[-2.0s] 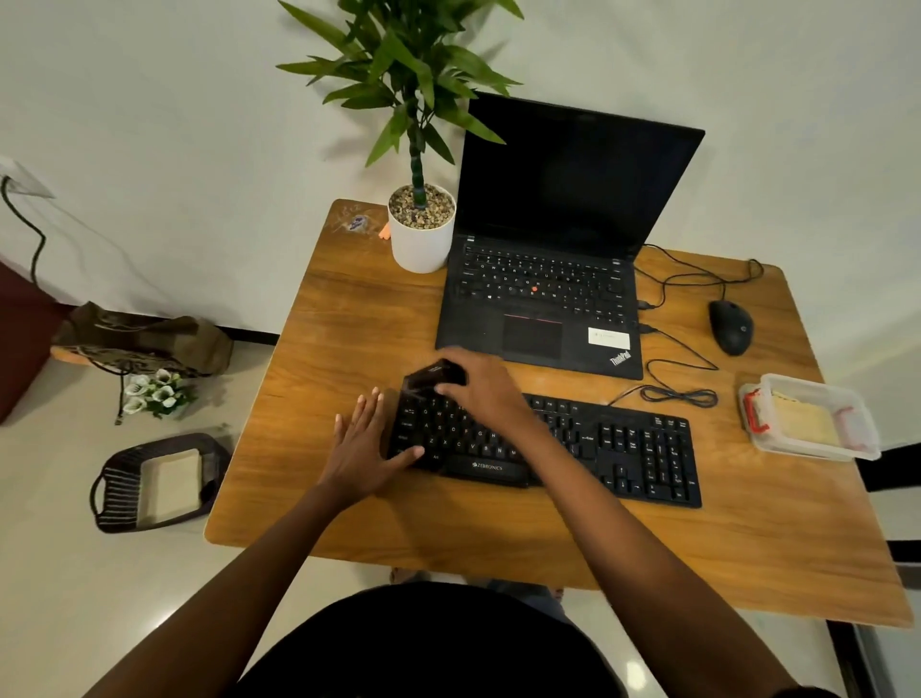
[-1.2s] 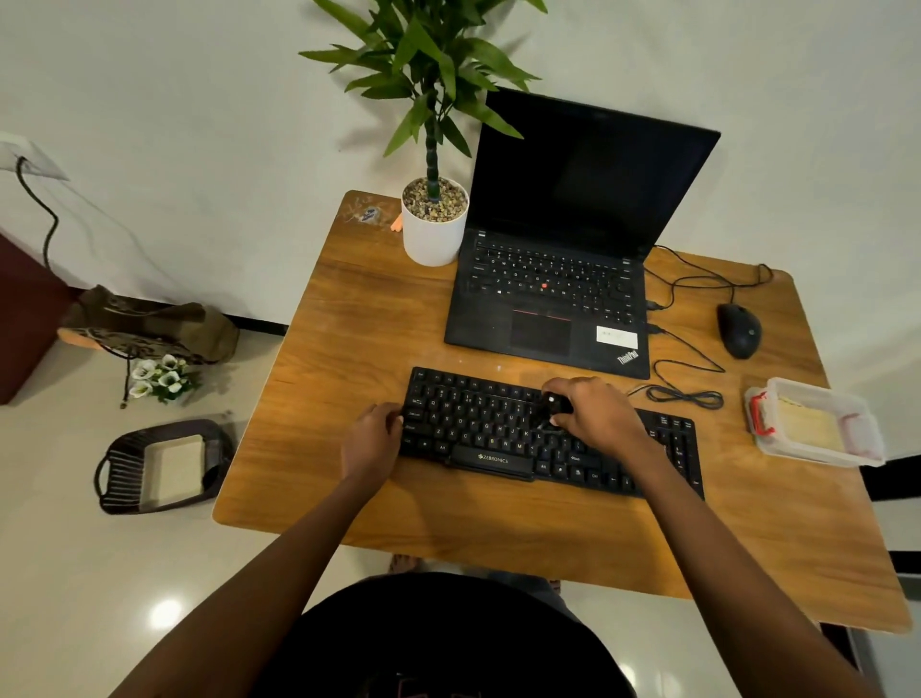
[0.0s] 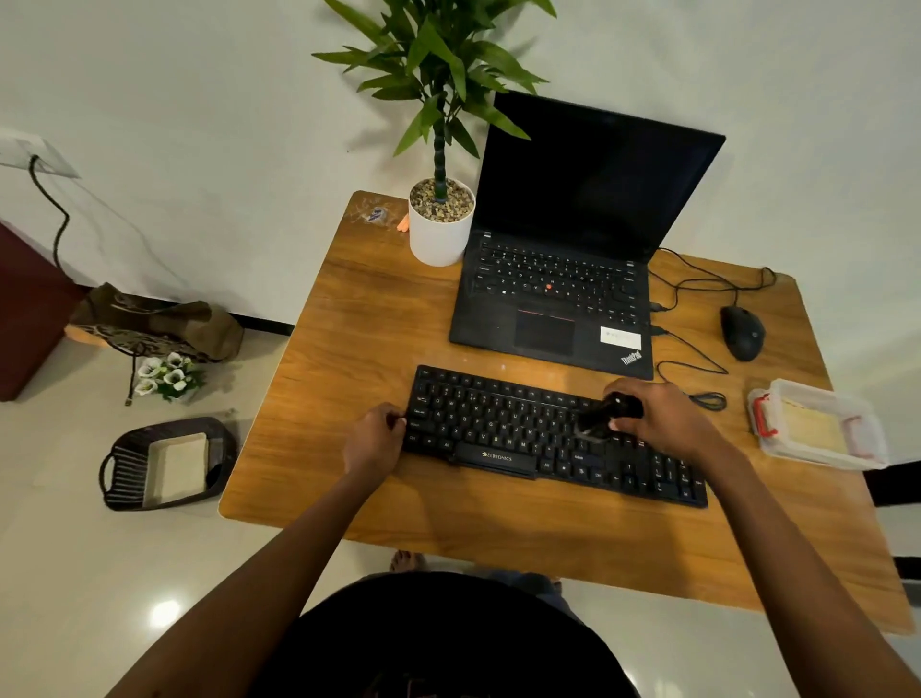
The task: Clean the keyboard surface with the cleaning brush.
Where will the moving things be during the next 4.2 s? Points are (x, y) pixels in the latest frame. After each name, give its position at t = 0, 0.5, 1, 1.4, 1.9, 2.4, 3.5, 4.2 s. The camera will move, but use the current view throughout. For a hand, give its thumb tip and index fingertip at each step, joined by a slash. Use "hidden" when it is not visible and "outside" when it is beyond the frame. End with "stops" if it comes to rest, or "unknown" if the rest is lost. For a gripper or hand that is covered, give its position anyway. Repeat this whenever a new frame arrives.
black cleaning brush: (609, 412) (534, 404) (416, 407) (522, 432) (464, 432) (480, 436) (649, 495) (738, 471)
left hand: (398, 415)/(400, 409) (398, 420)/(399, 410) (390, 429)/(392, 431) (397, 423)/(399, 423) (396, 436)/(401, 443) (395, 439)/(402, 458) (529, 457)/(521, 478) (620, 471)/(614, 486)
right hand: (615, 428)/(605, 401) (532, 414)/(525, 385) (415, 415)/(411, 380) (514, 443)/(509, 405) (457, 441)/(461, 409) (473, 429)/(487, 427) (661, 510)/(650, 475) (744, 486)/(747, 462)

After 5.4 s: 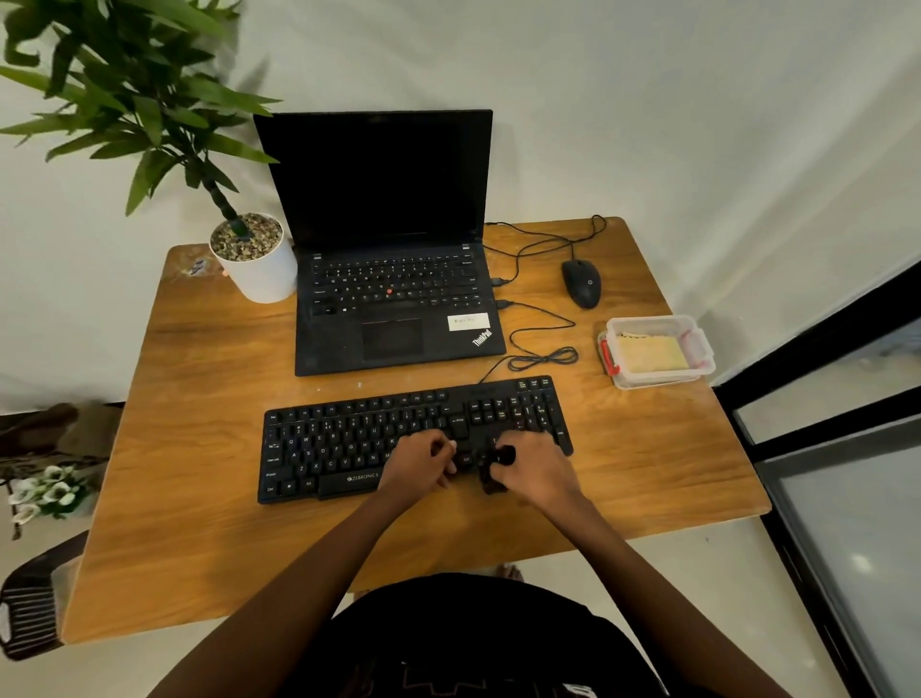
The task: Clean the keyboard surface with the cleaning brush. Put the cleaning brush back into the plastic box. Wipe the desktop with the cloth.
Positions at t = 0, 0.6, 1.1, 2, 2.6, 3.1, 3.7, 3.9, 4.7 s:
black cleaning brush: (495, 465) (511, 453) (526, 427) (504, 431) (502, 426) (506, 423) (637, 362) (673, 339) (667, 348)
left hand: (452, 441)/(454, 455) (437, 426)/(444, 432) (510, 411)/(516, 403) (506, 399)/(511, 398) (506, 413)/(514, 403) (511, 415)/(496, 388) (628, 363)/(604, 357) (654, 344)/(640, 335) (619, 357)/(623, 348)
right hand: (491, 460)/(493, 441) (519, 456)/(521, 434) (528, 451)/(523, 430) (503, 450)/(516, 430) (499, 439)/(509, 426) (505, 438)/(511, 427) (620, 392)/(628, 361) (661, 365)/(664, 329) (672, 347)/(657, 323)

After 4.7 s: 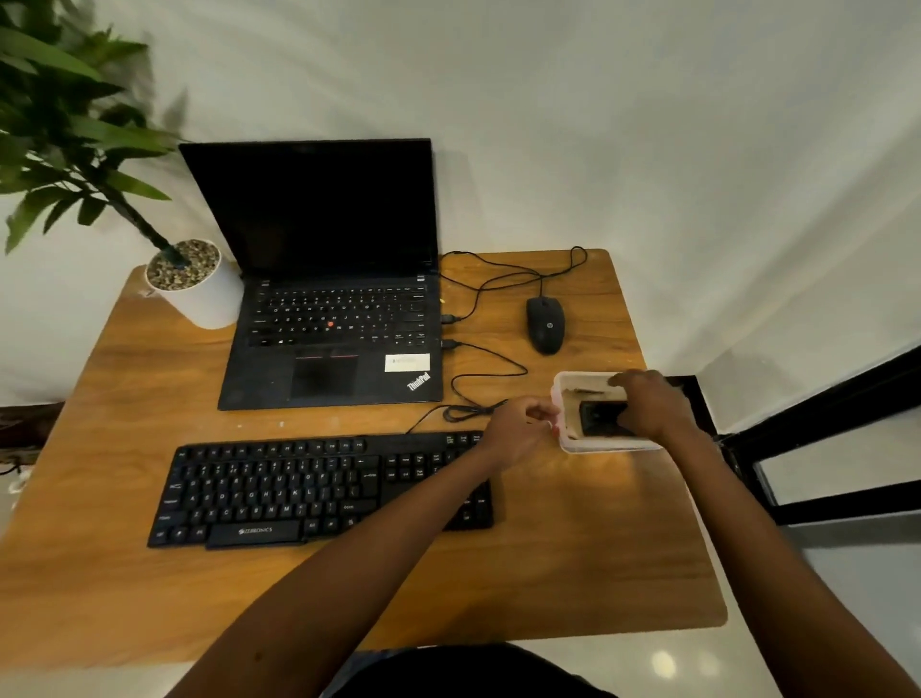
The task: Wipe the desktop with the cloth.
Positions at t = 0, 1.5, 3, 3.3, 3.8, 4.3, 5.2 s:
black cleaning brush: (606, 417) (568, 418) (568, 418) (568, 418) (585, 418) (594, 412) (611, 400)
black wired keyboard: (324, 488) (333, 385) (333, 367) stops
left hand: (546, 426)/(555, 413) (140, 389)/(170, 394) (296, 351)/(310, 334) (448, 380)/(462, 373) (552, 396)/(558, 382) (549, 401)/(564, 386) (587, 388)/(591, 383)
right hand: (620, 414)/(609, 382) (459, 364)/(458, 358) (480, 369)/(468, 360) (577, 369)/(567, 372) (570, 405)/(570, 401) (573, 406)/(576, 410) (610, 424)/(603, 382)

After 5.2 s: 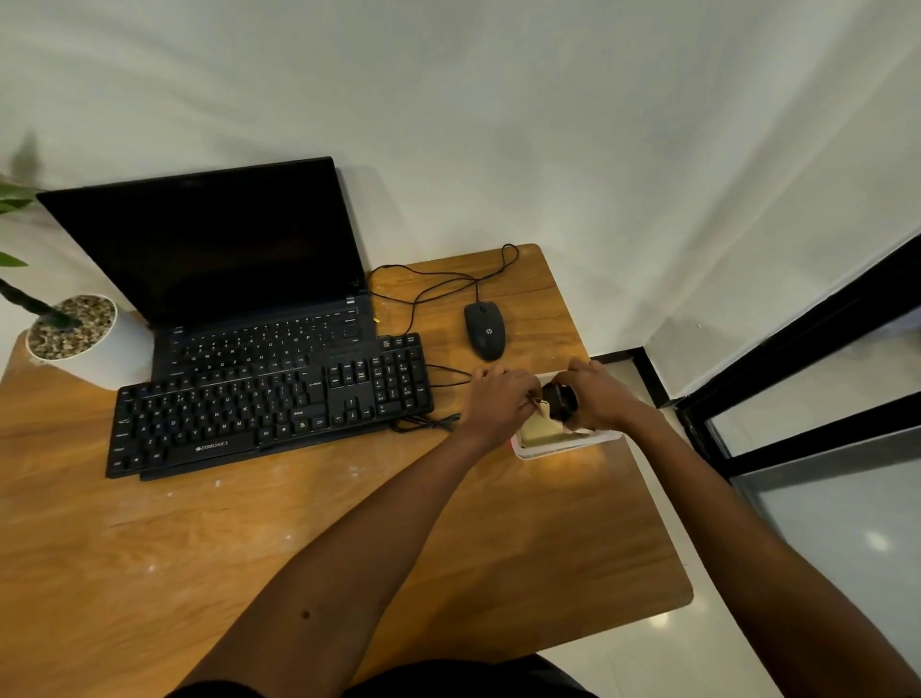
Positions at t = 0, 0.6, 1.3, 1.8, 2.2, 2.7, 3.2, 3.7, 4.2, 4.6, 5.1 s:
black cleaning brush: (561, 402) (554, 410) (565, 423) (565, 423) (565, 423) (565, 423) (565, 423) (565, 423) (565, 423) (551, 408) (400, 387)
pale yellow cloth: (541, 425) (509, 398) (491, 374) (442, 405) (408, 415) (382, 439) (475, 480) (635, 516) (625, 498) (662, 483) (542, 443)
clear plastic box with red clips: (567, 412) (567, 412) (567, 412) (567, 412) (567, 412) (567, 412) (567, 412) (561, 412) (563, 414) (544, 401) (382, 383)
left hand: (536, 395)/(540, 388) (485, 369)/(482, 368) (478, 298)/(475, 296) (426, 386)/(430, 355) (404, 403)/(401, 366) (382, 390)/(388, 383) (447, 405)/(453, 422) (526, 419)/(514, 420) (526, 425)/(522, 422) (512, 404)/(519, 401) (345, 405)/(363, 393)
right hand: (564, 426)/(552, 383) (559, 417)/(550, 391) (514, 392)/(507, 383) (477, 388)/(473, 357) (433, 413)/(434, 387) (402, 437)/(405, 406) (483, 464)/(475, 447) (643, 498)/(640, 499) (635, 483)/(631, 483) (667, 471)/(685, 460) (524, 442)/(536, 415)

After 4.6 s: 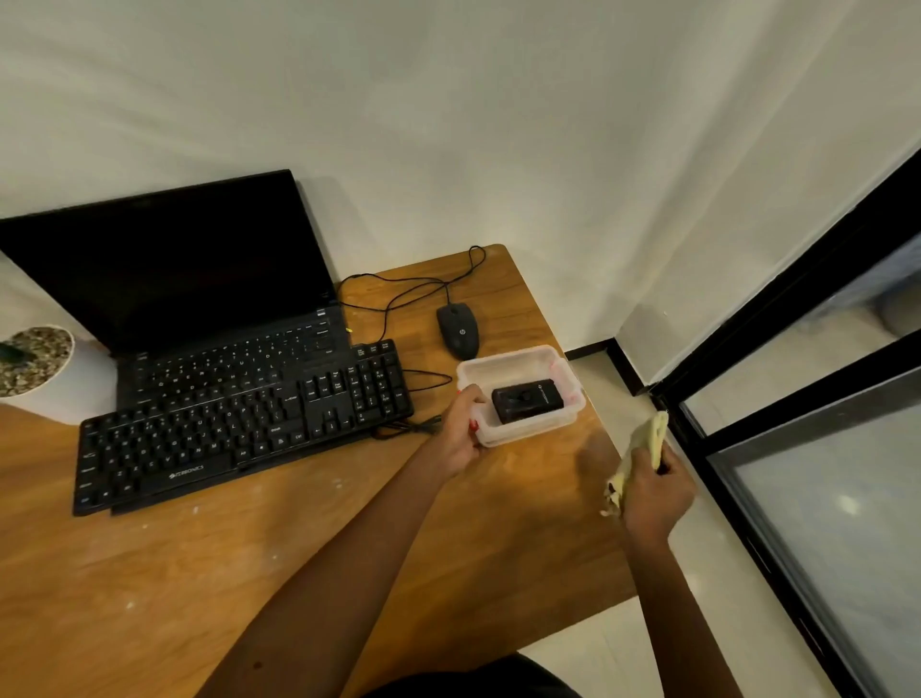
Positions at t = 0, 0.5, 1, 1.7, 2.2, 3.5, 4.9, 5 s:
black cleaning brush: (527, 400) (376, 393) (326, 405) (358, 419) (357, 438) (211, 469) (182, 473) (167, 477)
pale yellow cloth: (638, 461) (523, 436) (547, 385) (504, 376) (554, 419) (457, 484) (508, 460) (507, 490)
clear plastic box with red clips: (520, 394) (353, 392) (297, 406) (334, 419) (333, 440) (159, 483) (125, 492) (106, 499)
left hand: (488, 400)/(495, 397) (321, 416)/(339, 402) (272, 435)/(290, 418) (306, 445)/(318, 425) (306, 462)/(320, 444) (155, 504)/(170, 482) (119, 510)/(145, 487) (105, 515)/(132, 494)
right hand: (642, 449)/(657, 438) (504, 437)/(514, 409) (557, 380)/(568, 357) (496, 397)/(491, 367) (555, 432)/(565, 401) (423, 500)/(440, 475) (505, 474)/(507, 451) (482, 502)/(487, 474)

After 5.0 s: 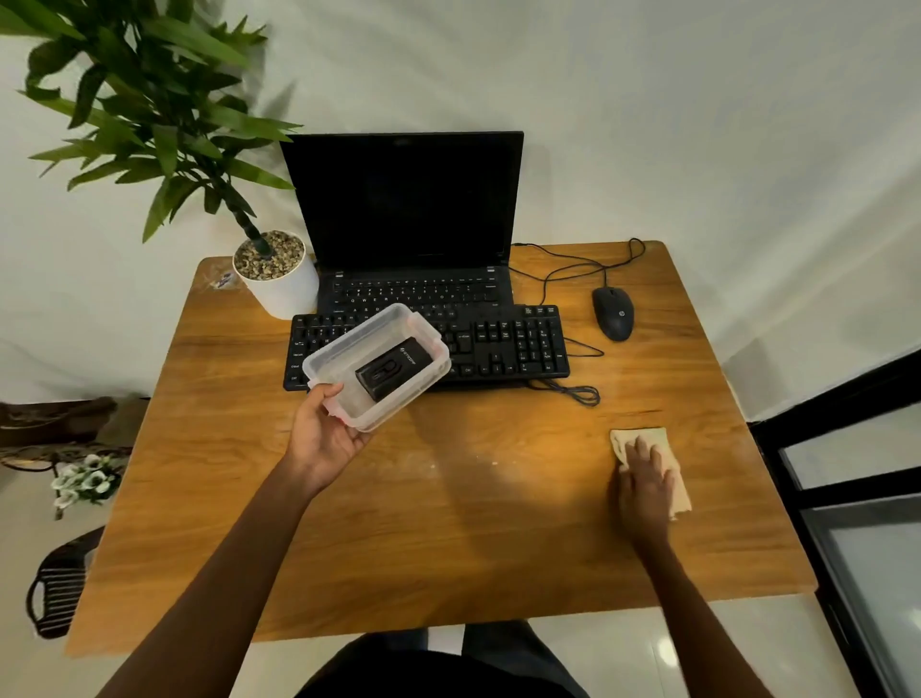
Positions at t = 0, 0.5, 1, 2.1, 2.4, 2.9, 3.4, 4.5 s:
black cleaning brush: (394, 368) (384, 383) (403, 397) (543, 408) (555, 406) (546, 401) (492, 391) (420, 364)
pale yellow cloth: (651, 465) (442, 456) (644, 490) (753, 543) (720, 438) (747, 484) (633, 507) (466, 421)
clear plastic box with red clips: (377, 367) (367, 381) (388, 393) (529, 401) (541, 399) (533, 394) (478, 384) (404, 360)
left hand: (345, 385)/(360, 376) (334, 397)/(346, 388) (349, 402)/(369, 396) (493, 399)/(504, 398) (506, 399)/(514, 395) (495, 393)/(507, 391) (439, 382)/(457, 383) (356, 368)/(383, 365)
right hand: (625, 469)/(628, 447) (451, 465)/(441, 449) (620, 490)/(629, 468) (715, 511)/(748, 515) (684, 420)/(716, 411) (707, 463)/(735, 452) (590, 520)/(603, 482) (445, 454)/(433, 430)

